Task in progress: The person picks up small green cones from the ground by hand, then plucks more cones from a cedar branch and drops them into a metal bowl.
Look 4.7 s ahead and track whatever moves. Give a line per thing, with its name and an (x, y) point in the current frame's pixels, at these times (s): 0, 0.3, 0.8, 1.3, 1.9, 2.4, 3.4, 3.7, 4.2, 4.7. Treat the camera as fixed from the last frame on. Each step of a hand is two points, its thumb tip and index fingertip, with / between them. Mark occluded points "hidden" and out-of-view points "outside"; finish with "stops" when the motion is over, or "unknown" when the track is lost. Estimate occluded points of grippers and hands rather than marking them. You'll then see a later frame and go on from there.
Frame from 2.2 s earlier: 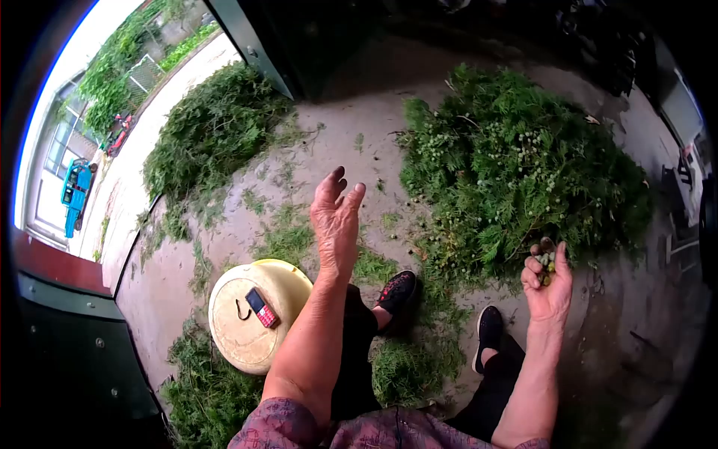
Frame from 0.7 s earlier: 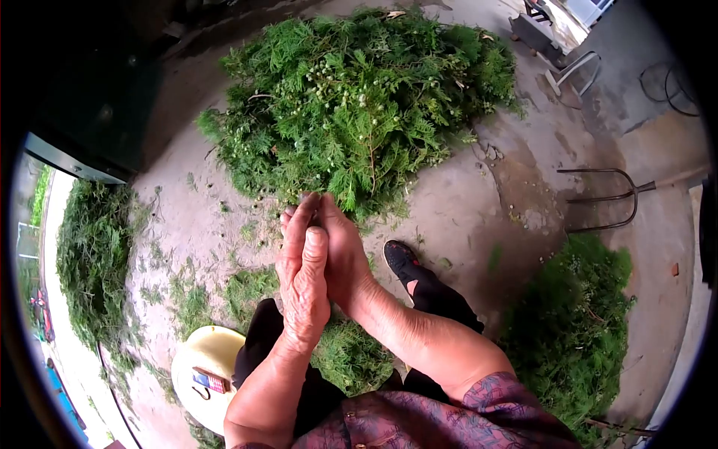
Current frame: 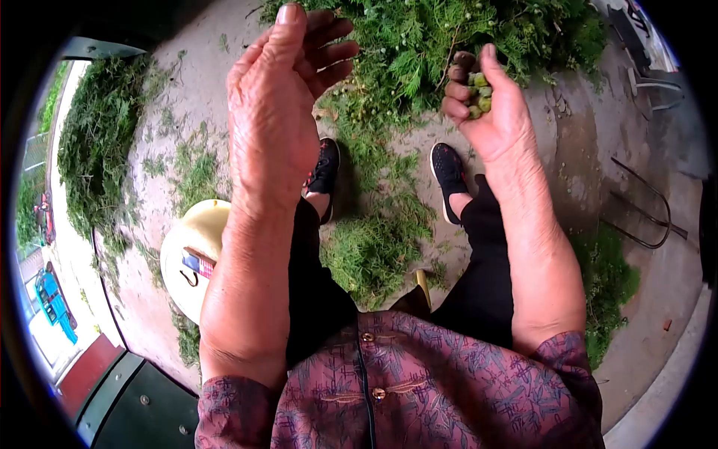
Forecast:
handful of small green cones: (479, 94) (473, 131) hidden hidden hidden hidden hidden hidden hidden hidden
left hand: (285, 14)/(328, 18) (245, 35)/(278, 32) (181, 84)/(205, 69) (181, 89)/(201, 76) (189, 87)/(207, 87) (192, 82)/(214, 82) (169, 99)/(182, 101) (159, 106)/(169, 114) (149, 115)/(161, 121) (233, 150)/(232, 107)
right hand: (492, 49)/(463, 61) (461, 99)/(458, 105) (372, 158)/(374, 133) (366, 189)/(367, 184) (364, 160)/(365, 155) (368, 164)/(367, 152) (332, 89)/(332, 85) (330, 91)/(334, 90) (319, 89)/(316, 81) (247, 145)/(233, 133)

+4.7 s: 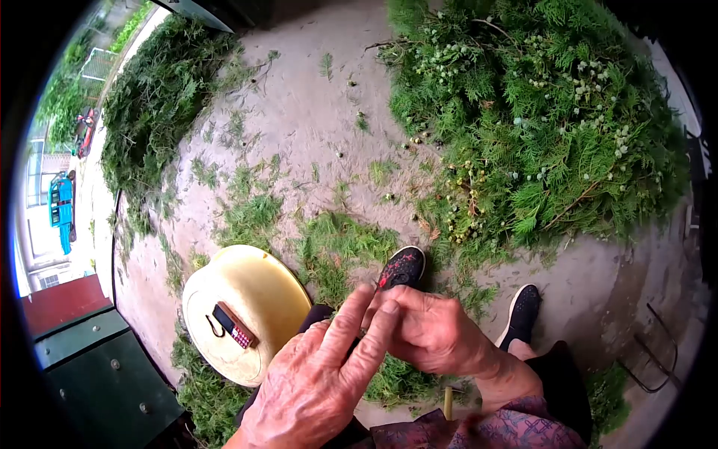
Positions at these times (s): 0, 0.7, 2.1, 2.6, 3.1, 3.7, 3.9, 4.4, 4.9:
handful of small green cones: hidden hidden hidden (341, 272) (346, 259) (348, 271) (332, 276) stops
left hand: (371, 359)/(391, 307) (351, 399)/(367, 360) (324, 258)/(337, 249) (326, 254)/(340, 256) (341, 240)/(348, 233) (346, 264)/(351, 259) (327, 267)/(337, 261) (319, 265)/(328, 268) (318, 260)/(331, 261)
right hand: (381, 336)/(370, 321) (416, 221)/(420, 209) (312, 258)/(309, 245) (386, 199)/(382, 190) (356, 230)/(352, 226) (353, 246)/(359, 245) (392, 190)/(390, 189) (419, 139)/(418, 134) (400, 149)/(398, 142)

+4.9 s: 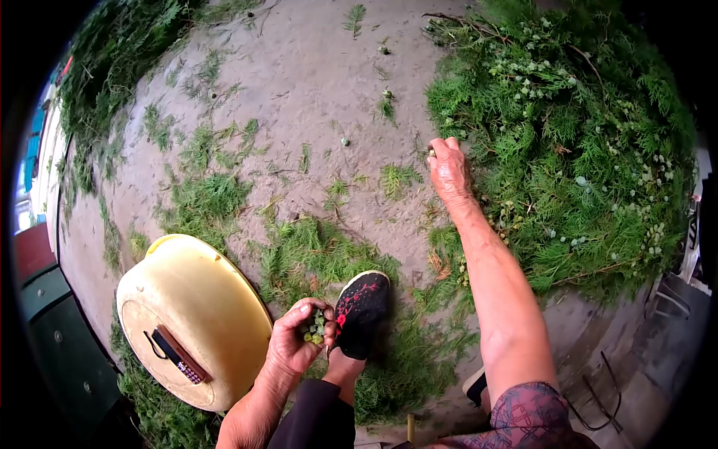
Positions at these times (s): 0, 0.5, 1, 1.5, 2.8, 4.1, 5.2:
handful of small green cones: (315, 327) (310, 318) (303, 316) (302, 324) hidden (312, 333) (322, 316)
left hand: (303, 305)/(319, 305) (296, 288)/(315, 288) (289, 295)/(302, 296) (283, 301)/(300, 303) (333, 299)/(335, 296) (303, 310)/(317, 310) (307, 286)/(324, 292)
right hand: (433, 159)/(433, 148) (313, 329)/(306, 308) (360, 171)/(355, 166) (338, 140)/(346, 106) (340, 305)/(328, 293) (451, 156)/(453, 142) (437, 192)/(430, 182)

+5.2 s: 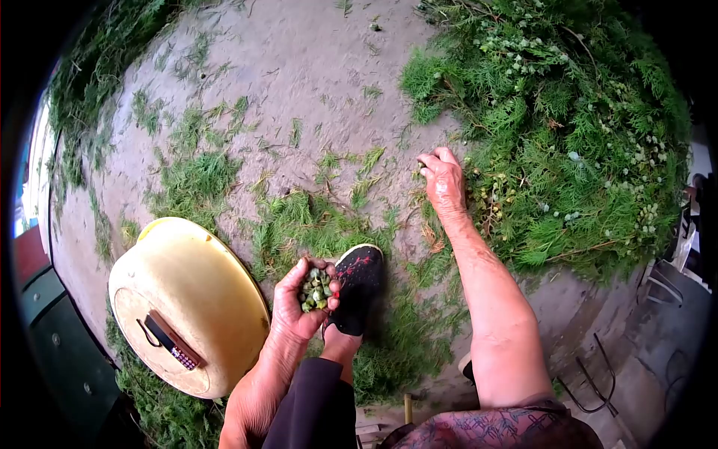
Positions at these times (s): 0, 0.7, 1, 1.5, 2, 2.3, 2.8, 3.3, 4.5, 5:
handful of small green cones: (315, 290) hidden hidden hidden hidden hidden hidden hidden (518, 382) (557, 351)
left hand: (299, 259)/(317, 265) (370, 295)/(389, 310) outside outside unknown
right hand: (429, 164)/(422, 154) (404, 400)/(400, 386) unknown

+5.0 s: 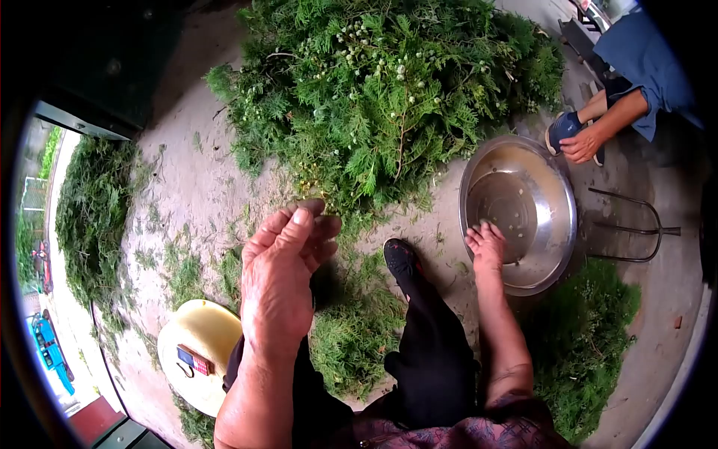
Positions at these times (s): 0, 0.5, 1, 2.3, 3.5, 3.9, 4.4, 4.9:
cedar branch with green cones: (404, 118) (405, 110) (385, 115) (264, 214) (314, 208) (321, 209) (326, 209) (306, 213)
left hand: (301, 211)/(319, 207) (295, 215)/(310, 210) (275, 208)/(288, 200) (303, 237)/(295, 216) (338, 231)/(339, 217) (350, 231)/(349, 213) (355, 236)/(354, 222) (342, 237)/(344, 220)
right hand: (483, 222)/(482, 219) (394, 141)/(407, 136) (374, 148)/(379, 148) (307, 213)/(279, 190) (353, 196)/(344, 189) (352, 196)/(351, 193) (351, 212)/(345, 205) (350, 210)/(349, 180)

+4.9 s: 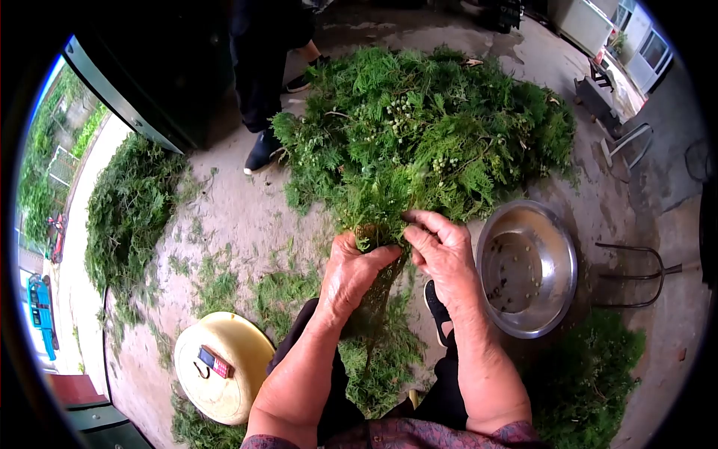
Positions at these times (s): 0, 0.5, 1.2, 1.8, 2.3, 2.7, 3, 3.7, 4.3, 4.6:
cedar branch with green cones: (381, 230) (387, 230) (382, 239) (380, 255) (395, 263) (396, 269) (396, 276) (427, 251) (428, 252) (413, 244)
left hand: (397, 249)/(399, 240) (385, 223)/(388, 218) (392, 243)/(399, 241) (355, 237)/(375, 242) (377, 238)/(395, 264) (359, 232)/(366, 255) (361, 240)/(375, 251) (373, 236)/(371, 233) (410, 274)/(413, 252) (408, 266)/(409, 246)
right hand: (405, 232)/(404, 217) (392, 238)/(390, 235) (393, 231)/(399, 222) (557, 256)/(551, 245) (411, 253)/(408, 242) (525, 232)/(528, 227) (416, 253)/(417, 272) (454, 245)/(440, 238) (473, 219)/(469, 213) (434, 242)/(436, 233)

